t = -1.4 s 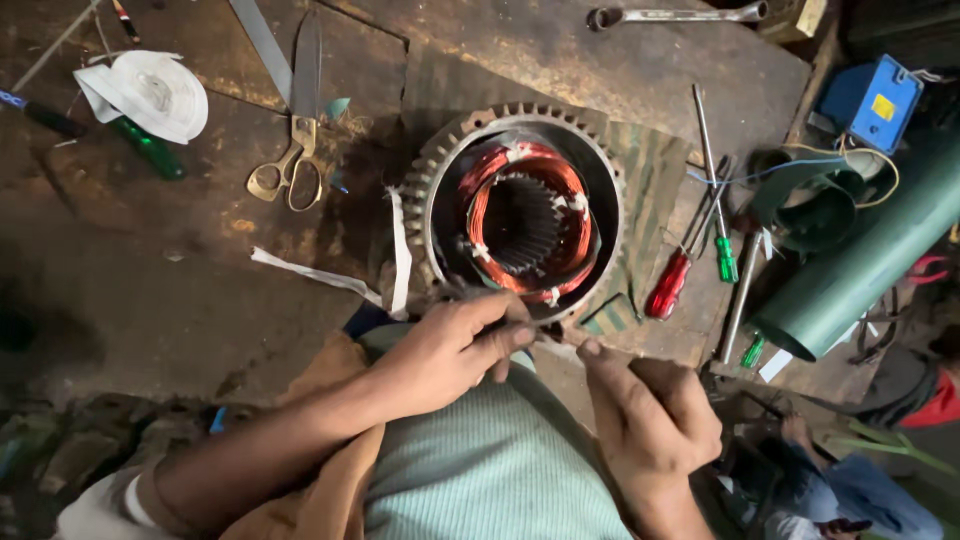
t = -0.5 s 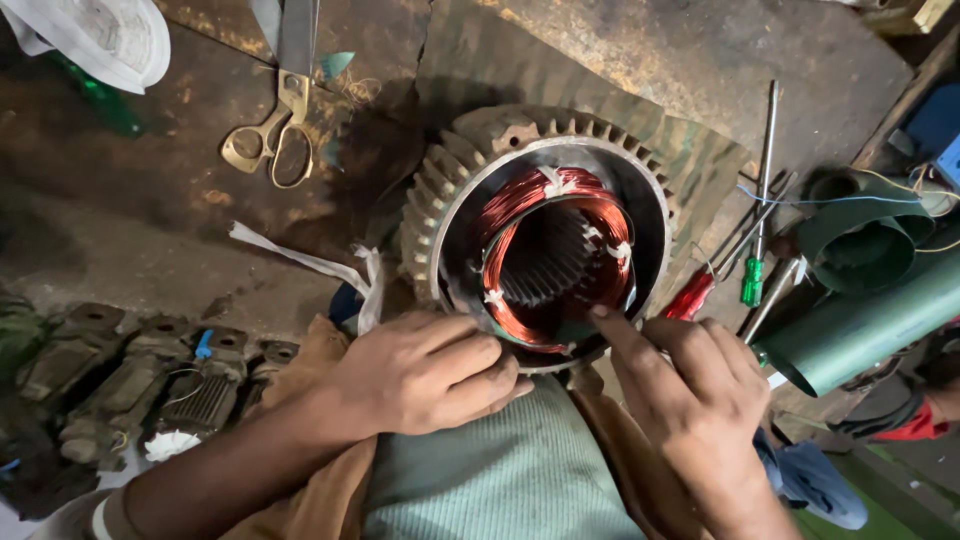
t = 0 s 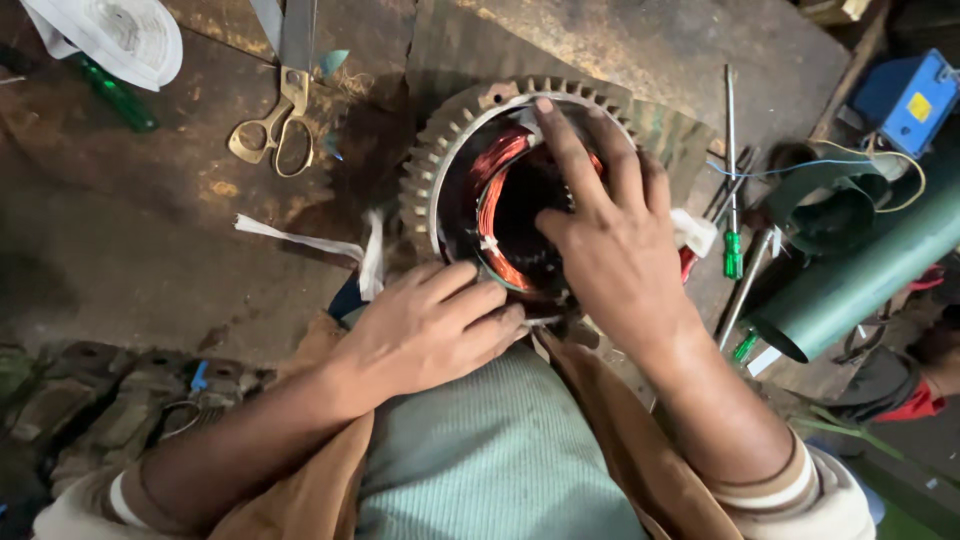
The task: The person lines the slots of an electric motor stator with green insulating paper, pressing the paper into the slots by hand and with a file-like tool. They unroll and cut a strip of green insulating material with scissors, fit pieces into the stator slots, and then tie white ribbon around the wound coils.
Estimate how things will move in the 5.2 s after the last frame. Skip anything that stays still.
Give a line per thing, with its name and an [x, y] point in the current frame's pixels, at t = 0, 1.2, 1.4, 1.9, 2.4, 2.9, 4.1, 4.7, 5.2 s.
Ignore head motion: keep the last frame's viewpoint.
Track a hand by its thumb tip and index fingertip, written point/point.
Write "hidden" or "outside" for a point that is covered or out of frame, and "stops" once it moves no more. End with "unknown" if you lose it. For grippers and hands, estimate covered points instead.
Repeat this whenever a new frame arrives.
long white ribbon: [693, 231] [555, 275] [612, 326] [402, 404] [333, 305] [485, 310] [325, 355] [367, 367] [354, 408]
left hand: [516, 336]/[507, 314] [512, 350]/[499, 339] [453, 374]/[456, 335] [275, 538]/[217, 527] [187, 388]/[148, 380] [486, 344]/[458, 304] unknown
right hand: [552, 234]/[553, 228] [575, 329]/[560, 310] [523, 398]/[512, 394] [594, 437]/[579, 432] [712, 270]/[811, 199] [626, 277]/[659, 241] [590, 305]/[621, 286] [730, 349]/[686, 315] [640, 359]/[615, 341]

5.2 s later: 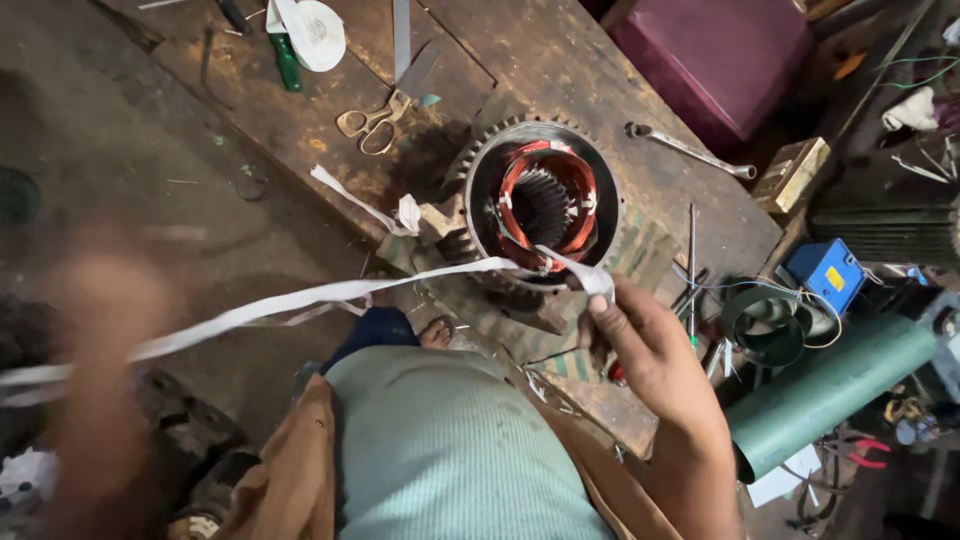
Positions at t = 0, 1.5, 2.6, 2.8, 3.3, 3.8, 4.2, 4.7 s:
long white ribbon: [353, 289] [520, 241] [521, 260] [508, 258] [520, 263] [513, 271] [532, 264] [527, 253]
left hand: [191, 246]/[181, 233] [483, 280]/[483, 258] [514, 250]/[520, 221] [516, 270]/[513, 236] [513, 268]/[519, 225] [498, 263]/[514, 245] [496, 283]/[506, 264] [495, 314]/[492, 296]
right hand: [594, 302]/[577, 296] [515, 242]/[522, 232] [518, 277]/[530, 258] [535, 277]/[537, 258] [548, 274]/[536, 248] [536, 264]/[539, 239] [548, 264]/[548, 229] [559, 201]/[540, 168]

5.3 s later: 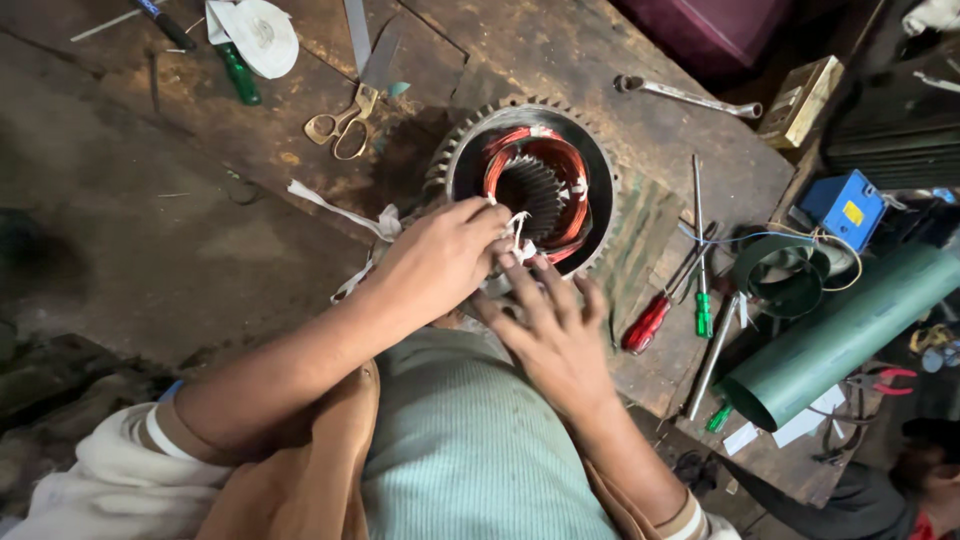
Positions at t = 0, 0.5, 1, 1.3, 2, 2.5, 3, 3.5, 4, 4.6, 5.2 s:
long white ribbon: [519, 245] [537, 269] [549, 270] [543, 256] [544, 276] [518, 256] [535, 296] [535, 334] [620, 401] [648, 366] [670, 379]
left hand: [499, 246]/[508, 219] [524, 249]/[518, 232] [541, 281]/[539, 277] [529, 288]/[528, 278] [497, 293]/[503, 281] [510, 249]/[516, 226] [498, 251]/[515, 228] [501, 368]/[507, 311] [425, 352]/[421, 324] [527, 419]/[524, 398] [567, 427]/[565, 400]
right hand: [507, 324]/[491, 305] [559, 316]/[572, 310] [604, 301]/[608, 311] [581, 311]/[603, 309] [584, 317]/[606, 321] [525, 307]/[538, 251] [527, 284]/[539, 256] [525, 313]/[544, 274] [753, 395]/[794, 337] [740, 348]/[761, 328] [707, 371]/[738, 331]

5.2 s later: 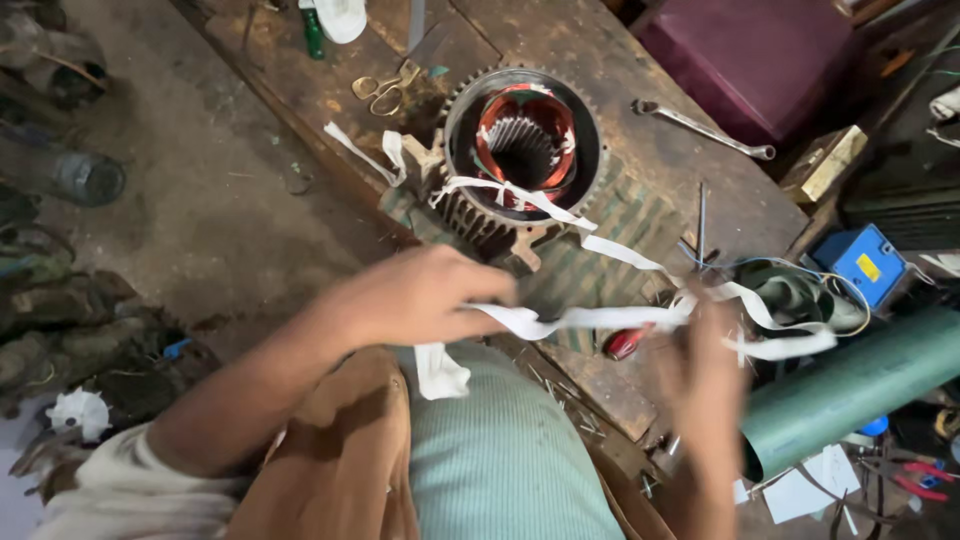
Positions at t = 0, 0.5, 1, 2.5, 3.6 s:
long white ribbon: [615, 316] [662, 326] [732, 270] [634, 164] [603, 162]
left hand: [496, 323]/[502, 304] [541, 309]/[531, 293] [597, 414]/[605, 379] [475, 202]/[484, 185] [498, 202]/[489, 183]
right hand: [664, 338]/[698, 295] [703, 346]/[694, 351] [670, 267]/[659, 236] [587, 194]/[579, 165] [523, 255]/[510, 222]

